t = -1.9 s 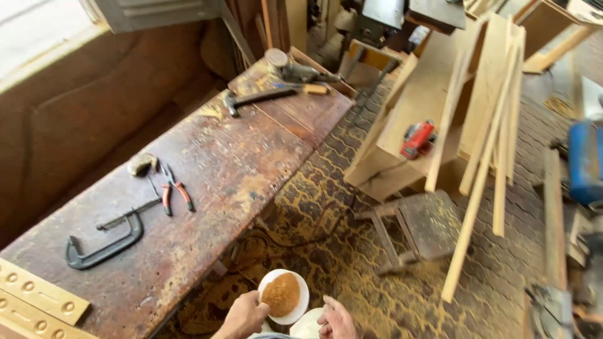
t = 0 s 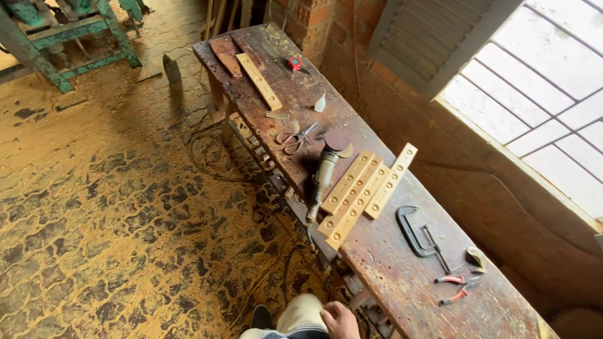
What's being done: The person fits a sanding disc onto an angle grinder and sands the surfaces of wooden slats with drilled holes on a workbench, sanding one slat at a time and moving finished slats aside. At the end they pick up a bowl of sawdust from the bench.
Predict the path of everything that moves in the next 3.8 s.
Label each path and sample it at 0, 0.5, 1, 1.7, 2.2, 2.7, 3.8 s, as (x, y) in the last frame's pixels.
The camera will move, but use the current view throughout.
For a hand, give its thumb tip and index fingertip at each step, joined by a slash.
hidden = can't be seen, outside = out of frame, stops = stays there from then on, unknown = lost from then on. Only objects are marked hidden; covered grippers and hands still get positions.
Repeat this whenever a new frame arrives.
metal scissors: (297, 139) (297, 139) (292, 152) hidden hidden hidden hidden
right hand: (323, 310)/(327, 311) (279, 172)/(283, 170) (291, 154)/(303, 153) (248, 224)/(257, 222) (285, 269)/(294, 272) (352, 194)/(368, 189) (350, 166)/(361, 154)

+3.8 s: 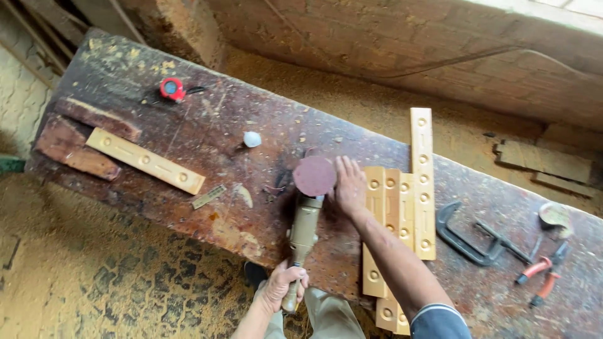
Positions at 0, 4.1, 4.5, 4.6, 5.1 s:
angle grinder with sanding pad: (305, 224) hidden (187, 282) (181, 279) (118, 334)
worn pale sanding disc: hidden (269, 212) (281, 220) (283, 220) (275, 225)
right hand: (331, 187)/(338, 161) (277, 215)/(285, 214) (291, 227)/(296, 228) (291, 228)/(296, 228) (285, 230)/(290, 229)

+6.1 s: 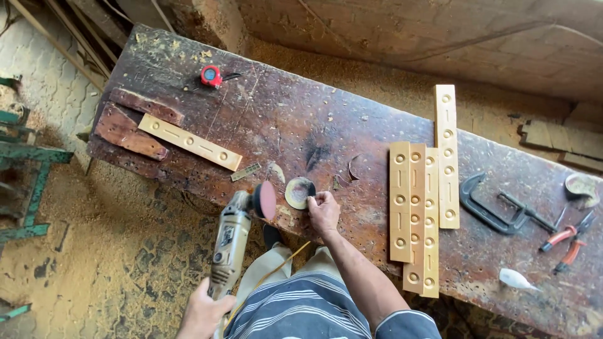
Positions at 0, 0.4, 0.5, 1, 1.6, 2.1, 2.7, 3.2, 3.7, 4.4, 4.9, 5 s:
angle grinder with sanding pad: (231, 245) (258, 223) (259, 220) (260, 218) (259, 220) (261, 227) stops
left hand: (232, 297)/(227, 285) (252, 276)/(244, 267) (255, 273)/(247, 264) (257, 270)/(249, 260) (255, 272)/(248, 263) (253, 282)/(246, 273) (255, 280)/(249, 271) (253, 280)/(245, 271) (251, 284)/(244, 276) (251, 284)/(244, 275) (253, 281)/(247, 271) (254, 281)/(248, 271)

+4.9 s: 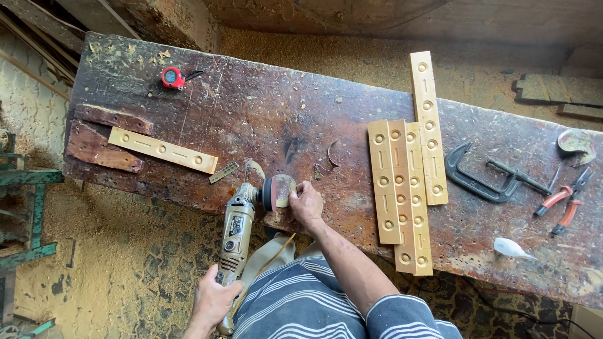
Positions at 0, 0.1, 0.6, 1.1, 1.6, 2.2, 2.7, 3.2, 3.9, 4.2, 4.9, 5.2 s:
angle grinder with sanding pad: (237, 232) (238, 233) (235, 230) (219, 247) (128, 260) (66, 252) (84, 203) (99, 188) (130, 171) (183, 191) (175, 196) (161, 192)
left hand: (238, 285)/(232, 275) (239, 285)/(233, 275) (240, 284)/(234, 276) (223, 298)/(222, 278) (148, 304)/(148, 276) (79, 257)/(88, 242) (93, 201)/(88, 205) (112, 196)/(101, 186) (135, 182)/(120, 171) (175, 218)/(165, 201) (168, 219)/(157, 203) (161, 219)/(151, 205)
right hand: (291, 192)/(297, 192) (291, 192)/(297, 192) (290, 193)/(297, 191) (257, 234)/(263, 226) (98, 279)/(118, 261) (119, 294)/(129, 265) (140, 236)/(147, 216) (117, 253)/(131, 218) (145, 231)/(162, 203) (157, 203)/(175, 195) (150, 206)/(166, 198) (163, 214)/(177, 207)

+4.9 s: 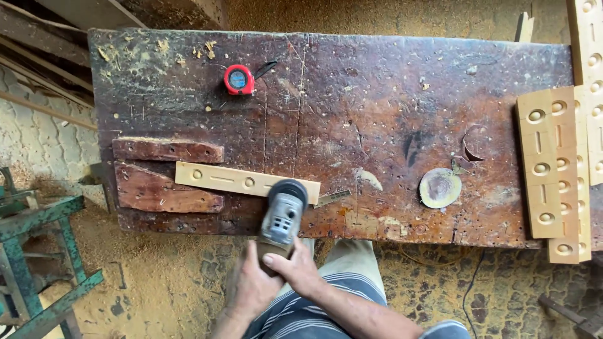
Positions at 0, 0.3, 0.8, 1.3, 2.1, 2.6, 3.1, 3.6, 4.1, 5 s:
angle grinder with sanding pad: (278, 235) (254, 232) (290, 233) (291, 234) (209, 225) (180, 226) (235, 241) (241, 238) (206, 225) (291, 228)
left hand: (280, 265)/(254, 246) (272, 267)/(247, 249) (289, 267)/(265, 240) (285, 272)/(260, 236) (215, 260)/(192, 243) (198, 262)/(181, 247) (243, 277)/(213, 257) (249, 274)/(227, 254) (221, 261)/(198, 247) (294, 267)/(267, 234)
right hand: (265, 262)/(267, 240) (278, 264)/(279, 245) (344, 210)/(343, 200) (340, 204)/(334, 191) (327, 204)/(328, 199) (327, 201)/(327, 196) (331, 194)/(329, 192) (336, 188)/(327, 193) (344, 190)/(327, 190) (344, 202)/(332, 194)

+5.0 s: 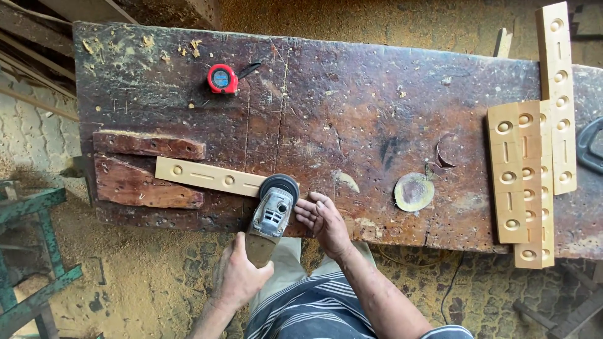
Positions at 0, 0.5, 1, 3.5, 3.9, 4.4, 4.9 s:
angle grinder with sanding pad: (269, 226) (231, 223) (259, 233) (217, 216) (264, 232) (249, 232) (122, 216)
worn pale sanding disc: (414, 192) (414, 192) (417, 191) (417, 201) (406, 201) (399, 214) (401, 212)
left hand: (269, 264)/(244, 231) (244, 259)/(213, 236) (268, 275)/(238, 248) (239, 254)/(212, 240) (273, 270)/(238, 251) (241, 272)/(216, 239) (138, 257)/(111, 239)
right hand: (322, 202)/(311, 194) (328, 201)/(316, 193) (390, 197)/(427, 183) (519, 180)/(542, 171) (385, 222)/(403, 200) (377, 231)/(394, 211) (381, 223)/(401, 206)

